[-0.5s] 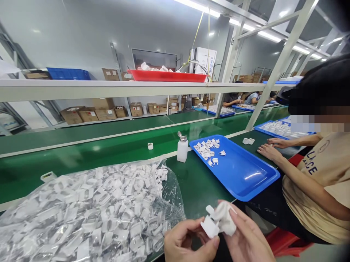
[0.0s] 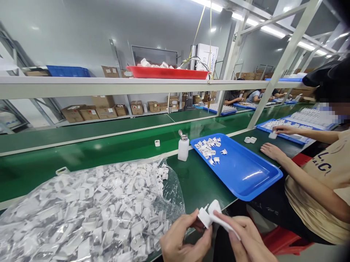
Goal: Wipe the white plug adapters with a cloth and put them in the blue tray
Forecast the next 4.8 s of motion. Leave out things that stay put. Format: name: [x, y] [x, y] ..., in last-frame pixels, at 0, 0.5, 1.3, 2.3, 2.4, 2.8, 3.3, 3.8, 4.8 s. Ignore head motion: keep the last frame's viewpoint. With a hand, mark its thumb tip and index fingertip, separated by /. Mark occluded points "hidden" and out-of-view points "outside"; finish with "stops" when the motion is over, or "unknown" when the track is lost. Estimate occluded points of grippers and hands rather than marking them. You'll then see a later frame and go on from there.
white wiping cloth: [226, 213] [225, 210] [219, 214] [227, 217] [233, 212] [260, 210] [257, 221] [221, 216] [207, 194]
white plug adapter: [205, 217] [204, 217] [202, 215] [210, 205] [215, 206] [230, 174] [227, 173] stops
left hand: [206, 223]/[201, 211] [209, 224]/[200, 212] [201, 211]/[203, 218] [211, 212]/[212, 205] [218, 212]/[219, 205] [235, 177]/[237, 178] [189, 175]/[184, 169] [180, 178]/[176, 171] [195, 200]/[202, 197]

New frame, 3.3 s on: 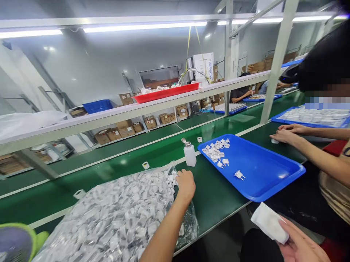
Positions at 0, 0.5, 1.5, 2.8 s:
white wiping cloth: [269, 222] [226, 216] [214, 195] [225, 204]
left hand: [196, 179]/[192, 174] [189, 182]/[185, 177] [205, 203]/[211, 200] [205, 203]/[210, 199]
right hand: [278, 218]/[273, 214] [230, 208]/[225, 205] [215, 200]/[209, 190] [227, 212]/[221, 197]

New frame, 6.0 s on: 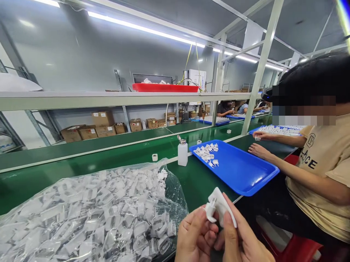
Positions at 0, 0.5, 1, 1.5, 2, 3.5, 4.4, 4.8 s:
white wiping cloth: hidden [218, 204] [216, 210] [227, 208] [222, 207] [251, 202] [231, 200] [224, 198]
white plug adapter: [210, 211] [210, 210] [205, 210] [212, 212] [213, 214] [240, 156] stops
left hand: [205, 208]/[208, 209] [219, 213]/[207, 207] [214, 214]/[203, 209] [216, 217]/[206, 209] [217, 219]/[209, 209] [195, 176]/[190, 170] [182, 173]/[176, 169] [202, 200]/[198, 194]

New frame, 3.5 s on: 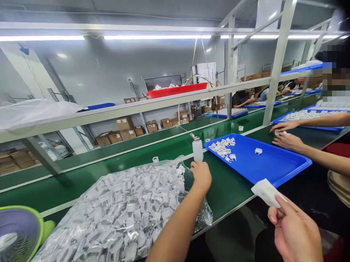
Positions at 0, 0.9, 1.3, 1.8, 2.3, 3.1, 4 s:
white wiping cloth: [268, 193] [247, 191] [241, 190] [220, 192] [223, 197] [239, 204] [236, 198]
white plug adapter: hidden hidden [216, 190] [216, 195] [217, 196] [223, 197] [225, 197]
left hand: [211, 169]/[206, 164] [198, 167]/[192, 164] [219, 191]/[215, 186] [215, 200]/[219, 191] [214, 202]/[222, 199] [229, 203]/[219, 194] [232, 204]/[221, 197]
right hand: [270, 197]/[271, 197] [252, 192]/[249, 191] [245, 191]/[242, 187] [222, 196]/[217, 188] [222, 200]/[218, 195] [245, 212]/[236, 193] [235, 201]/[225, 192]

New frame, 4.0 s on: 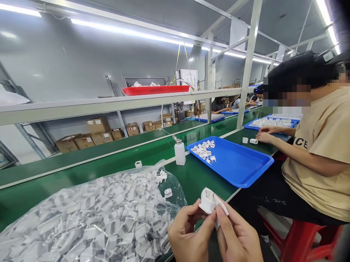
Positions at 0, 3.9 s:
white plug adapter: [207, 205] [206, 197]
left hand: [214, 212]/[203, 205] [206, 199]/[200, 190]

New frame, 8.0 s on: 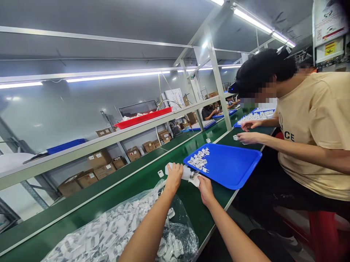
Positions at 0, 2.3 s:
white plastic dispenser bottle: [185, 172] [177, 164]
left hand: [185, 174]/[184, 167] [189, 201]/[190, 190]

